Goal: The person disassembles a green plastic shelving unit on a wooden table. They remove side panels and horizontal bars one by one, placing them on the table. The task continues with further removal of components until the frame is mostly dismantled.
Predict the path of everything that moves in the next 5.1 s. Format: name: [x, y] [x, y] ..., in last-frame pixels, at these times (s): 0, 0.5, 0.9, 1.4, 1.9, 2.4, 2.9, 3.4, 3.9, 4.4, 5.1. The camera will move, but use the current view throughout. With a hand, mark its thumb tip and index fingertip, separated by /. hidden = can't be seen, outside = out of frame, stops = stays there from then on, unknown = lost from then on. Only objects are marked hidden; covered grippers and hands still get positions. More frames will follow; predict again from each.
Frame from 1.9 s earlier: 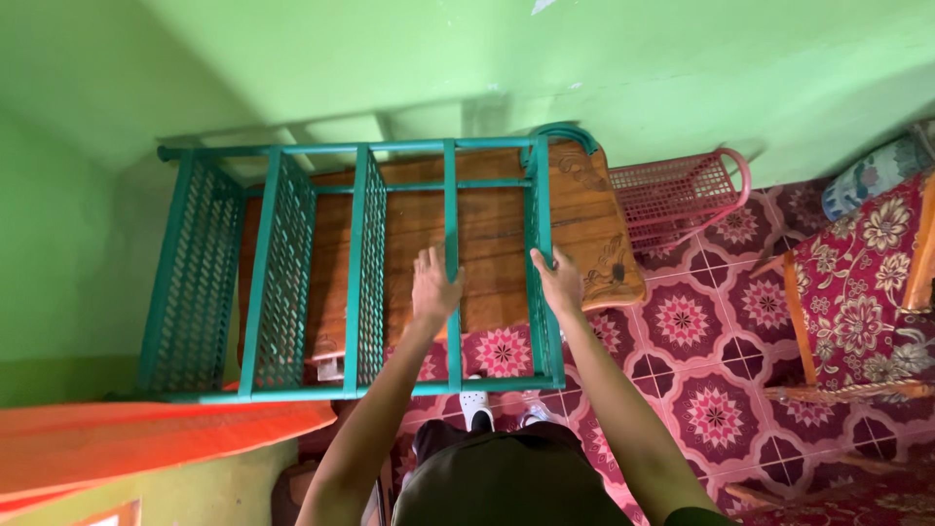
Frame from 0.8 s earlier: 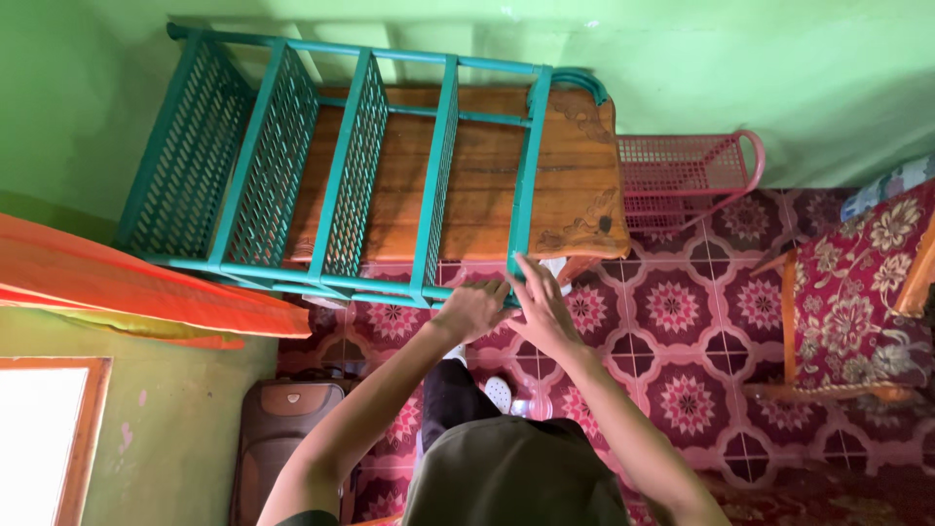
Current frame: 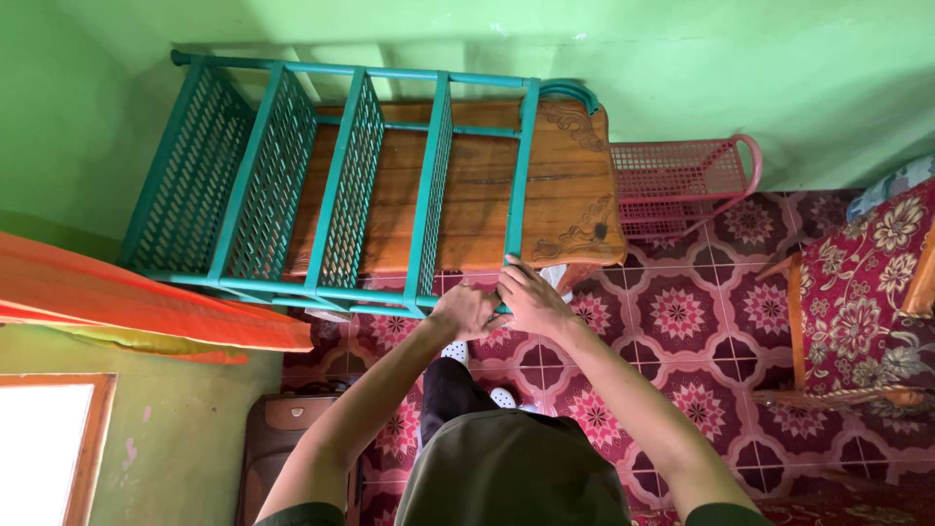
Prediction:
green plastic shelving unit: [342, 187] [339, 183] [334, 182] [335, 189] [338, 191] [320, 188] [312, 177] [311, 169] [297, 91] [307, 42] [299, 10]
green perforated shelf panel: [522, 193] [519, 189] [521, 191] [518, 199] [523, 206] [517, 203] [530, 187] [535, 169] [528, 102] [526, 29] outside
short green plastic tube: hidden hidden hidden [465, 319] [464, 330] [451, 317] [462, 289] [481, 258] [464, 170] [467, 80] [477, 21]
short green plastic tube: [465, 305] [461, 305] [459, 304] [461, 307] [460, 316] [455, 270] [473, 190] [483, 132] [481, 19] outside outside
short green plastic tube: [486, 131] [486, 128] [483, 125] [482, 129] [486, 136] [482, 144] [487, 167] [485, 179] [477, 195] stops
left hand: [509, 321]/[480, 317] [512, 323]/[480, 316] [514, 325]/[477, 317] [487, 337]/[473, 315] [420, 307]/[402, 304] [407, 266]/[391, 265] [412, 184]/[387, 185] [452, 233]/[427, 206] [474, 175]/[439, 155] [480, 80]/[450, 59] [529, 29]/outside
right hand: [501, 314]/[504, 288] [509, 314]/[504, 292] [506, 307]/[508, 299] [494, 312]/[531, 274] [493, 332]/[501, 324] [483, 321]/[511, 293] [481, 291]/[492, 266] [488, 263]/[514, 250] [489, 195]/[499, 134] [497, 111]/[512, 35] [517, 32]/[520, 13]

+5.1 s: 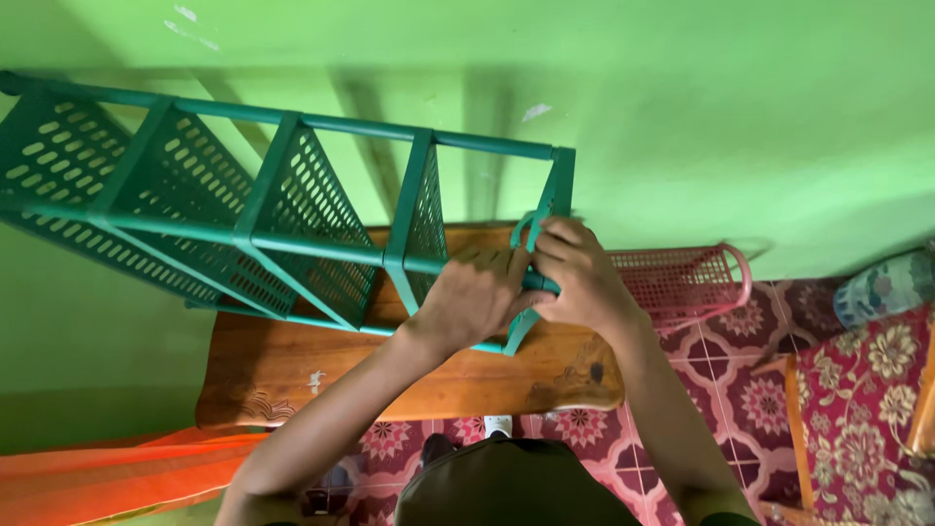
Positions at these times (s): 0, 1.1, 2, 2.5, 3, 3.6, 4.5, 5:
green plastic shelving unit: [299, 212] [272, 224] [272, 211] stops
green perforated shelf panel: [544, 241] [555, 240] [607, 337] [593, 347] [581, 351] [577, 355] [569, 327] [564, 326]
short green plastic tube: [489, 273] [498, 271] [475, 261] stops
short green plastic tube: [494, 145] [474, 141] [496, 129] stops
short green plastic tube: [482, 346] [471, 340] [472, 330] stops
left hand: [547, 299]/[515, 260] [547, 298]/[502, 249] [530, 362]/[526, 346] [545, 348]/[551, 327] [543, 341]/[536, 320] [543, 382]/[540, 365] [544, 373]/[520, 353] [524, 376]/[511, 361]
right hand: [532, 282]/[534, 268] [541, 286]/[554, 270] [627, 362]/[692, 297] [645, 371]/[636, 379] [634, 335]/[631, 344] [616, 328]/[613, 356] [593, 346]/[607, 327] [578, 345]/[586, 338]

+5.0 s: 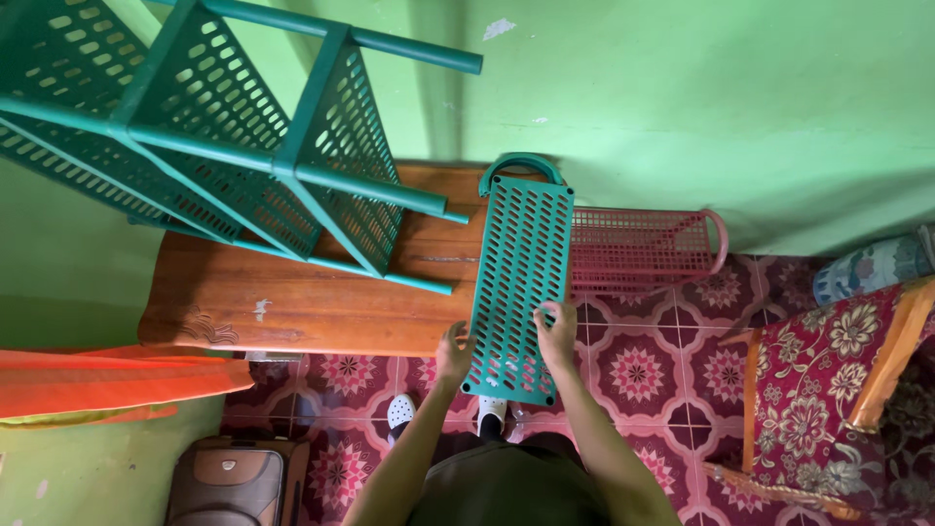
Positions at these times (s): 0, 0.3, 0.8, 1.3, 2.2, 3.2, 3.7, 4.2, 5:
short green plastic tube: [373, 188] [373, 188] [373, 188] [400, 180] [387, 142] [429, 234] [453, 243] [478, 237] [477, 232]
left hand: [475, 332]/[465, 316] [431, 314]/[423, 329] [342, 250]/[291, 198] [363, 184]/[332, 106] [364, 166]/[359, 120] [424, 277]/[417, 236] [452, 290]/[454, 287] [477, 278]/[468, 278] [442, 271]/[441, 262]
right hand: [534, 307]/[544, 301] [501, 313]/[510, 313] [409, 261]/[417, 234] [380, 184]/[385, 157] [397, 162]/[411, 148] [463, 229]/[462, 232] [455, 277]/[466, 258] [485, 280]/[496, 261] [494, 271]/[496, 264]

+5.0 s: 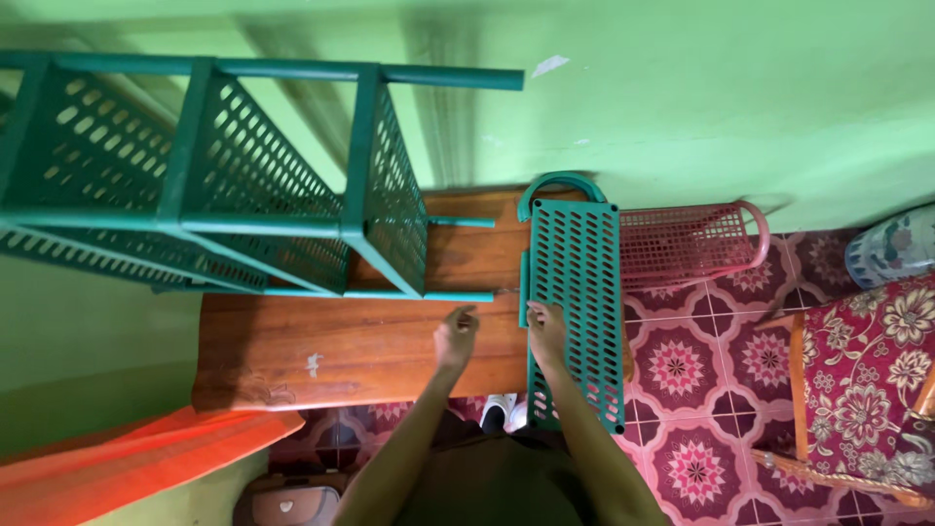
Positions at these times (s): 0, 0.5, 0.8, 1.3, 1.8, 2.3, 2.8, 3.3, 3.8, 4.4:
green plastic shelving unit: [234, 183] [234, 183] [214, 198] [135, 187] [135, 187] [151, 199] [122, 192] [211, 199] stops
short green plastic tube: [454, 77] [454, 77] [454, 77] [454, 77] [465, 118] [472, 148] [458, 160] [483, 240] [500, 297] [505, 300]
left hand: [476, 314]/[473, 304] [428, 280]/[412, 271] [424, 302]/[413, 291] [387, 317]/[373, 329] [404, 185]/[387, 136] [424, 158]/[427, 134] [428, 152]/[433, 94] [478, 302]/[478, 216] [501, 290]/[504, 276] [514, 322]/[516, 317]
right hand: [528, 306]/[530, 299] [455, 278]/[455, 264] [451, 251]/[449, 231] [435, 200]/[437, 176] [420, 135]/[422, 98] [434, 155]/[458, 142] [439, 153]/[463, 152] [496, 245]/[477, 250] [516, 292]/[516, 314] [519, 322]/[513, 325]

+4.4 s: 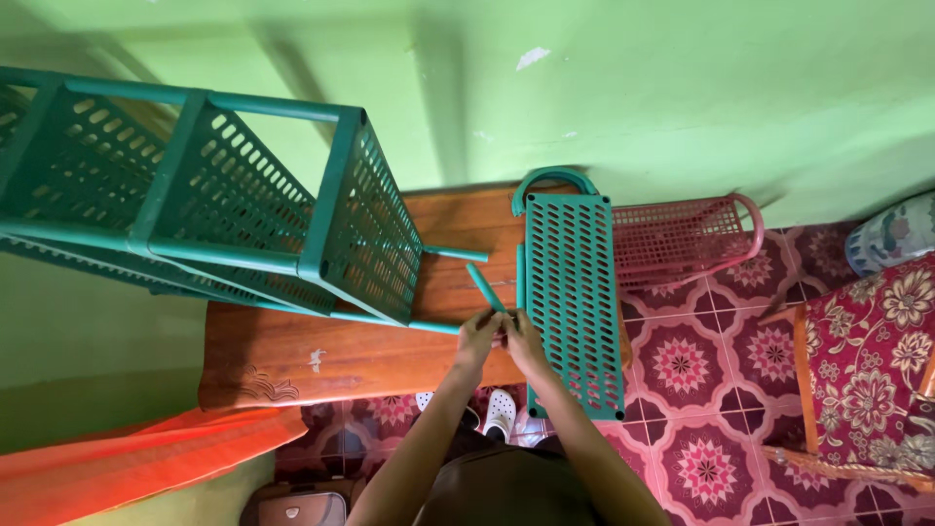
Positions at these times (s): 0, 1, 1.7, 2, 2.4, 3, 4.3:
green plastic shelving unit: [205, 205] [205, 205] [205, 205] [227, 208] [252, 212] [246, 210] [275, 312]
short green plastic tube: [488, 294] [499, 273] [502, 290] stops
short green plastic tube: [438, 329] [438, 329] [438, 329] [414, 354] [427, 379] [432, 394] [428, 499]
left hand: [499, 316]/[501, 312] [497, 298]/[496, 281] [398, 325]/[362, 325] [395, 323]/[386, 324] [365, 351]/[352, 340] [349, 323]/[311, 324] [314, 327]/[298, 336]
right hand: [503, 316]/[499, 319] [528, 338]/[522, 331] [463, 334]/[456, 331] [434, 341]/[442, 312] [394, 364]/[424, 317] [381, 356]/[415, 316] [406, 351]/[426, 332]

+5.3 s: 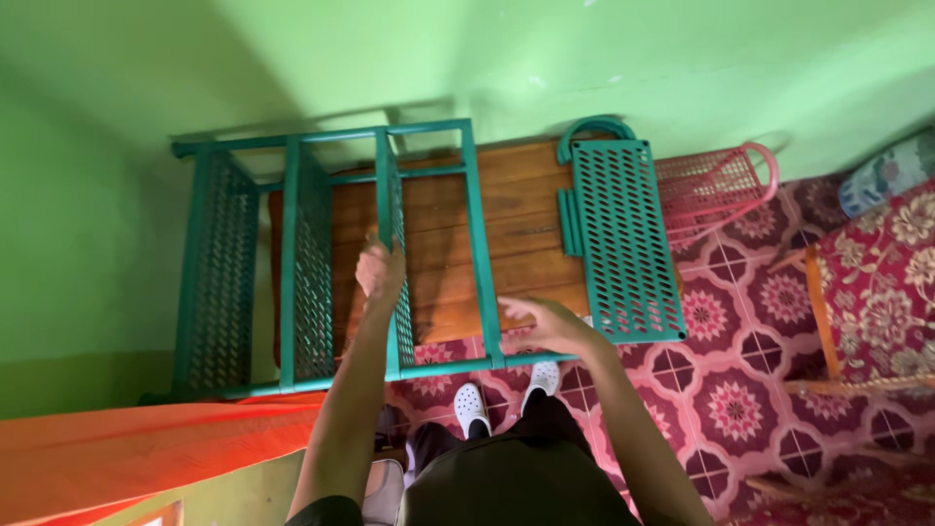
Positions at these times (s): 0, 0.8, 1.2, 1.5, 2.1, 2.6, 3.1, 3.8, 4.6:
short green plastic tube: [541, 358] [532, 337] [534, 336] [538, 337] [546, 328] [577, 324] [555, 238] [552, 229] [557, 228]
left hand: [394, 235]/[372, 232] [503, 351]/[497, 326] [500, 354]/[488, 337] [507, 355]/[492, 345] [513, 349]/[494, 336] [577, 345]/[570, 334] [558, 275]/[549, 270] [562, 256]/[544, 248] [537, 301]/[526, 306]
right hand: [507, 344]/[503, 298] [510, 346]/[516, 333] [509, 345]/[516, 334] [510, 350]/[522, 343] [532, 334]/[552, 345] [570, 287]/[561, 309] [570, 275]/[567, 276] [573, 256]/[569, 260] [550, 276]/[550, 277]

